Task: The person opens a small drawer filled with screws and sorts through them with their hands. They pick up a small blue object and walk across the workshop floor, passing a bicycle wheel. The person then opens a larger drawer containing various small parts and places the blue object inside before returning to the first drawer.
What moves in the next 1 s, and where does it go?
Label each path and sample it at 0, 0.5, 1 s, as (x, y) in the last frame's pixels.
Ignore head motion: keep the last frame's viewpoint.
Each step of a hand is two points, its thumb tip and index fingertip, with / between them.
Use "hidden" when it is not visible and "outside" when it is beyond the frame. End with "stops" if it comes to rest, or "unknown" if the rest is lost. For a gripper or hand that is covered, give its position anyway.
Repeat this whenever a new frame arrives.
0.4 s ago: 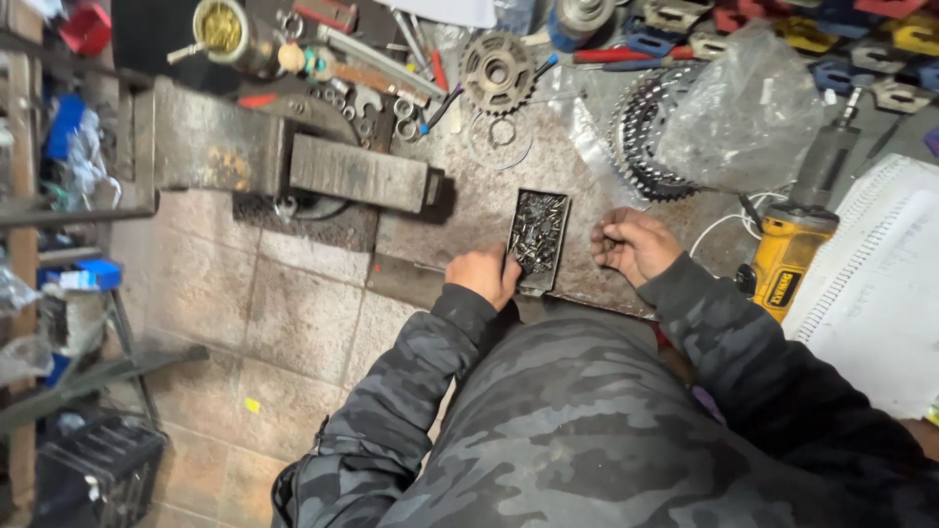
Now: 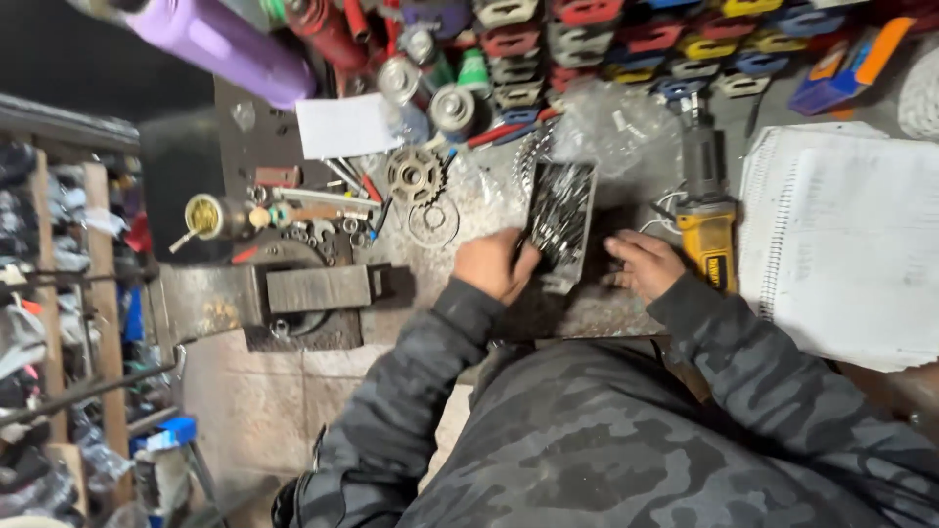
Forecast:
small gray drawer of screws: (559, 223) (626, 89) (670, 39)
small bunch of dark screws: (616, 264) (701, 230) (687, 224)
left hand: (531, 247)/(515, 251) (596, 123)/(573, 113) (631, 56)/(608, 47)
right hand: (610, 241)/(613, 236) (757, 206)/(697, 190) (740, 210)/(679, 191)

